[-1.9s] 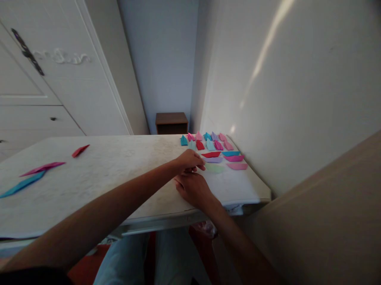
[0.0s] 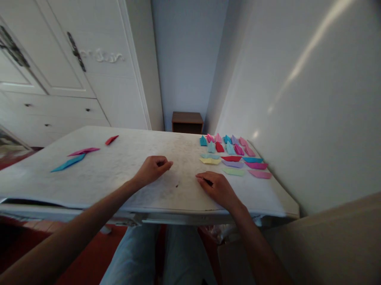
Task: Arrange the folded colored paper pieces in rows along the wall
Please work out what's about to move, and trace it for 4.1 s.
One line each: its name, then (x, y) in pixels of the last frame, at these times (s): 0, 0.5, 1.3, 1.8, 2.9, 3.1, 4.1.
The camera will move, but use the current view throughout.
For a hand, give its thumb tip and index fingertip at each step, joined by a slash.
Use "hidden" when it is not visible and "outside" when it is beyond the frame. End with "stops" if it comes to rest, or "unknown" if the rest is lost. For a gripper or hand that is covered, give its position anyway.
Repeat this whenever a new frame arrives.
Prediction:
red folded paper boat: (111, 140) (111, 140) (111, 144) (116, 148) (213, 179) (217, 179) (206, 169)
left hand: (172, 163)/(164, 172) (136, 163)/(134, 173) (135, 170)/(139, 176) (137, 168)/(138, 176) (137, 165)/(135, 173) stops
right hand: (199, 179)/(194, 178) (194, 177)/(194, 176) (117, 145)/(109, 144) (122, 146)/(121, 148) (218, 174)/(219, 173) (225, 175)/(225, 174) (209, 178)/(206, 169)

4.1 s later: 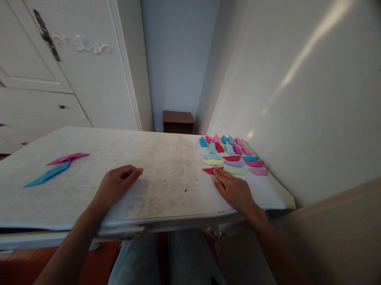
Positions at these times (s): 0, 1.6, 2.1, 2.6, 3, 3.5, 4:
blue folded paper boat: (48, 175) (50, 176) (51, 182) (98, 178) (216, 172) (258, 180) (258, 179)
left hand: (143, 171)/(140, 179) (44, 182)/(29, 177) (37, 189)/(37, 188) (74, 188)/(83, 179) (203, 172)/(201, 169) (253, 174)/(250, 176) (258, 182)/(251, 176)
right hand: (216, 179)/(211, 170) (214, 191)/(218, 193) unknown

